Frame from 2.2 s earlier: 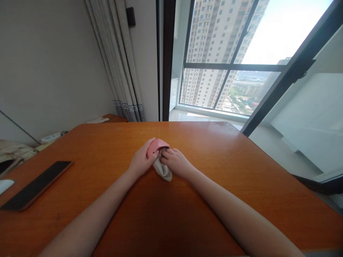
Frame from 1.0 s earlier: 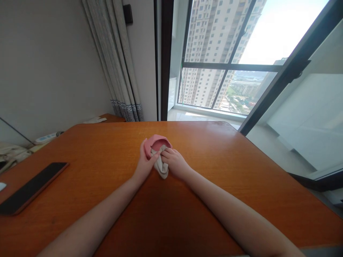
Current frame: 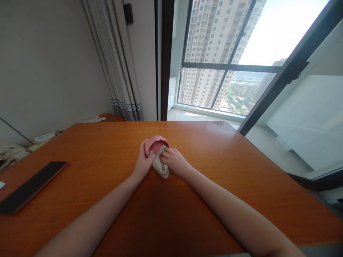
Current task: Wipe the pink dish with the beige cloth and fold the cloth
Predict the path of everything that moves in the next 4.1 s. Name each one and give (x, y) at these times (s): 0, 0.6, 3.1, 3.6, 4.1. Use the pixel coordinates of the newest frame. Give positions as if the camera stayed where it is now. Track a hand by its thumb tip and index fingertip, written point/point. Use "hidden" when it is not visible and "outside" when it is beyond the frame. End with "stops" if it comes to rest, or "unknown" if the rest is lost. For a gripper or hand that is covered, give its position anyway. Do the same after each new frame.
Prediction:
beige cloth: (160, 163) (160, 164) (167, 158) (158, 163) (155, 164)
left hand: (155, 152)/(149, 139) (154, 148)/(148, 140) (149, 144)/(156, 143) (153, 147)/(153, 146) (154, 147)/(154, 148)

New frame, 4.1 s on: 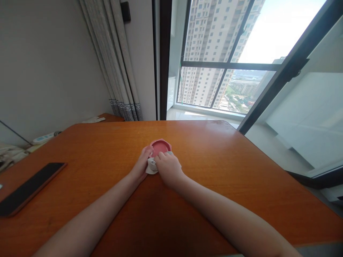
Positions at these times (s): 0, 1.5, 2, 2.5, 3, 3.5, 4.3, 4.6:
pink dish: (160, 149) (149, 151) (157, 156) (159, 155) (162, 152) (162, 149) (160, 156) (156, 148)
beige cloth: (153, 165) hidden (169, 143) (171, 143) (176, 141) (177, 139) (170, 141) (171, 144)
left hand: (152, 147)/(153, 148) (145, 145)/(148, 142) (153, 148)/(155, 145) (155, 149)/(156, 145) (155, 148)/(158, 148) (156, 150)/(161, 148) (155, 149)/(159, 145) (154, 147)/(154, 141)

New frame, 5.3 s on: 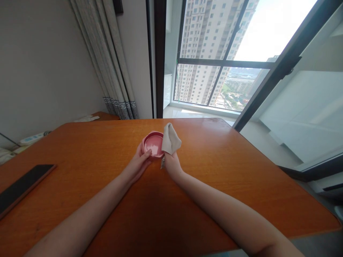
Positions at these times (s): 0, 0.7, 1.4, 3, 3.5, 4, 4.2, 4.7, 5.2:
pink dish: (154, 145) (148, 146) (149, 150) (173, 144) (184, 144) (198, 143) (203, 143) stops
beige cloth: (171, 141) (169, 144) (166, 147) (154, 160) (154, 160) (155, 159) (155, 158) (154, 152) (158, 153)
left hand: (151, 148)/(150, 138) (142, 144)/(142, 139) (144, 146)/(144, 143) (159, 159)/(160, 150) (162, 172)/(164, 170) (158, 172)/(161, 172) (157, 167)/(159, 167) (134, 150)/(128, 144) (132, 149)/(131, 148)

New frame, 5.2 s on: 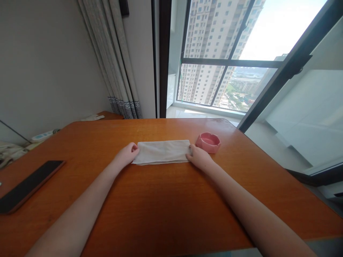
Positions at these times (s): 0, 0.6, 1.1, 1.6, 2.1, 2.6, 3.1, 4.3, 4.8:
beige cloth: (162, 152) (163, 152) (164, 153) (164, 153) (164, 156) (162, 154) (159, 155) (181, 160) (222, 170)
left hand: (138, 147)/(136, 147) (142, 156)/(139, 148) (143, 155)/(146, 152) (144, 155)/(146, 152) (156, 156)/(155, 150) (144, 154)/(139, 156) (144, 150)/(147, 140) (173, 168)/(174, 170) (173, 168)/(174, 172)
right hand: (187, 154)/(190, 150) (190, 151)/(187, 147) (190, 153)/(186, 151) (185, 152)/(182, 148) (174, 156)/(177, 150) (178, 154)/(184, 145) (177, 157)/(174, 149) (184, 165)/(187, 164) (229, 168)/(222, 161)

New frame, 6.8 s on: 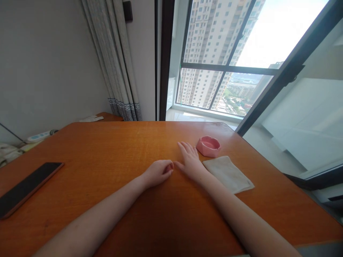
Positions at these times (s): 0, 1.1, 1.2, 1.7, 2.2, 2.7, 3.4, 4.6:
pink dish: (208, 146) (154, 156) (140, 148) (121, 146) stops
beige cloth: (229, 174) (229, 174) (229, 174) (222, 178) (200, 187) (166, 185) (88, 181) (88, 181)
left hand: (171, 172)/(172, 173) (152, 168)/(148, 167) (141, 161)/(136, 160) (126, 155)/(121, 154) (131, 150)/(130, 140) (161, 190)/(168, 175) (119, 177)/(126, 168) (174, 168)/(178, 166)
right hand: (178, 160)/(179, 144) (170, 170)/(166, 158) (178, 160)/(175, 149) (212, 163)/(210, 160) (185, 173)/(191, 175) (181, 155)/(179, 156) (174, 158)/(172, 157) (173, 164)/(165, 157)

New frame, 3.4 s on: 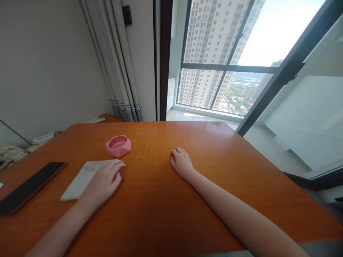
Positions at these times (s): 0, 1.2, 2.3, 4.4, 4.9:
pink dish: (118, 146) (118, 146) (120, 144) (169, 149) (163, 151)
beige cloth: (86, 180) (86, 180) (86, 180) (178, 178) (171, 155)
left hand: (119, 176)/(125, 167) (172, 167)/(176, 165) (130, 148)/(125, 150) (165, 156)/(164, 153) (161, 156)/(164, 149)
right hand: (173, 158)/(171, 157) (171, 164)/(163, 157) (173, 156)/(169, 151) (174, 163)/(168, 157) (170, 165)/(167, 163)

